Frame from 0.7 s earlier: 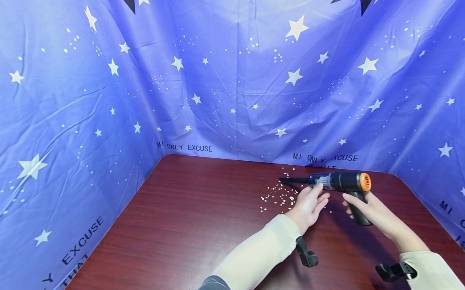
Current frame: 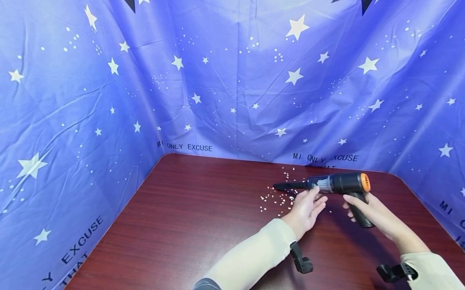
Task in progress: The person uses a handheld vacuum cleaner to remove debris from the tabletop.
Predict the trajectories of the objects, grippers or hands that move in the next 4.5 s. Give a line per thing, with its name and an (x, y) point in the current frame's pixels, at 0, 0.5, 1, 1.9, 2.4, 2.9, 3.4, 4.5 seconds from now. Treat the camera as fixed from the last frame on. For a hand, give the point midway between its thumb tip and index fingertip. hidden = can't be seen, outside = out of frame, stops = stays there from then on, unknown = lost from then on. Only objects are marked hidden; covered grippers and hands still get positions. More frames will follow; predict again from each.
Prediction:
black and orange handheld vacuum cleaner: (336, 184) (329, 184) (336, 186) (326, 188) (329, 191) (333, 194) (342, 185) (331, 173)
left hand: (323, 189) (317, 189) (323, 192) (312, 195) (314, 200) (317, 204) (327, 188) (321, 176)
right hand: (350, 198) (345, 197) (352, 200) (342, 203) (347, 207) (351, 210) (358, 201) (340, 187)

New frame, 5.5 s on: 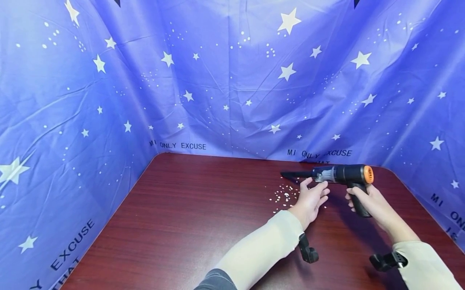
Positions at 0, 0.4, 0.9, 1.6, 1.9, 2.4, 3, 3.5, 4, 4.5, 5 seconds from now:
black and orange handheld vacuum cleaner: (339, 174) (341, 179) (344, 183) (340, 188) (347, 191) (349, 195) (362, 196) (361, 192) (358, 190) (358, 187) (352, 187)
left hand: (324, 181) (324, 186) (331, 192) (327, 198) (334, 202) (337, 208) (348, 207) (347, 200) (346, 198) (347, 192) (340, 191)
right hand: (354, 189) (356, 194) (361, 199) (359, 207) (368, 211) (372, 216) (384, 215) (380, 210) (377, 208) (375, 205) (367, 203)

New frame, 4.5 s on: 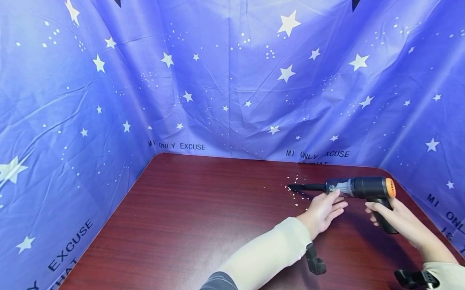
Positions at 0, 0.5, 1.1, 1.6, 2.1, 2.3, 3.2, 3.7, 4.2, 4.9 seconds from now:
black and orange handheld vacuum cleaner: (356, 188) (350, 187) (330, 184) (330, 183) (354, 183) (356, 185) (352, 183) (354, 185) (346, 183) (361, 186)
left hand: (346, 192) (339, 192) (318, 189) (318, 187) (343, 186) (346, 188) (338, 187) (336, 189) (329, 186) (350, 190)
right hand: (373, 205) (365, 204) (344, 200) (344, 199) (364, 200) (368, 201) (364, 200) (366, 203) (357, 200) (374, 204)

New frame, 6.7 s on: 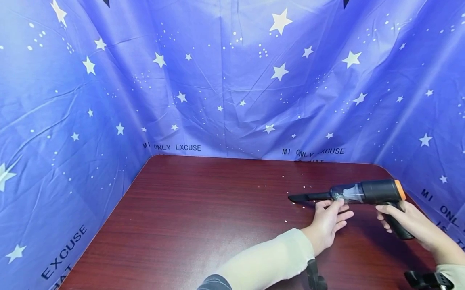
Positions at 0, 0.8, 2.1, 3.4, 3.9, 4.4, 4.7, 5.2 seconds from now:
black and orange handheld vacuum cleaner: (365, 193) (380, 191) (379, 193) (407, 205) (400, 207) (406, 212) (393, 209) (382, 201)
left hand: (343, 203) (360, 200) (356, 203) (378, 219) (371, 218) (374, 224) (361, 222) (354, 212)
right hand: (383, 211) (397, 210) (395, 212) unknown

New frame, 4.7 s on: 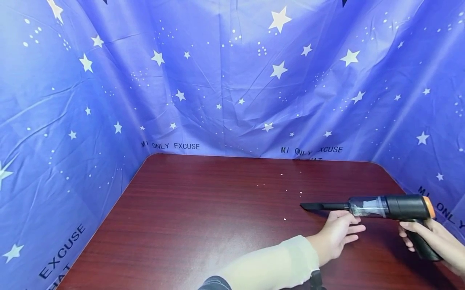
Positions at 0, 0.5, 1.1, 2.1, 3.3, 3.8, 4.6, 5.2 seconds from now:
black and orange handheld vacuum cleaner: (390, 207) (380, 199) (365, 195) (363, 204) (363, 205) (368, 197) (375, 197) (358, 186)
left hand: (359, 220) (352, 210) (340, 208) (348, 220) (348, 225) (353, 212) (355, 211) (341, 195)
right hand: (406, 228) (395, 218) (378, 213) (387, 225) (383, 223) (383, 215) (390, 218) (370, 204)

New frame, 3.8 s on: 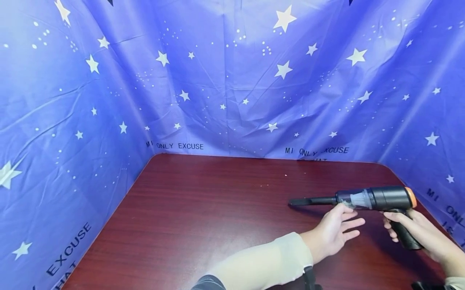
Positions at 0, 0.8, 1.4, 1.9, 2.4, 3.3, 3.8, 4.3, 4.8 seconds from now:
black and orange handheld vacuum cleaner: (374, 199) (382, 199) (365, 188) (344, 176) (347, 178) (360, 179) (356, 181) (329, 183) (329, 183)
left hand: (359, 214) (361, 213) (347, 197) (329, 187) (332, 187) (341, 187) (335, 191) (315, 189) (316, 188)
right hand: (390, 218) (397, 221) (376, 206) (352, 192) (357, 192) (369, 194) (365, 198) (340, 199) (340, 199)

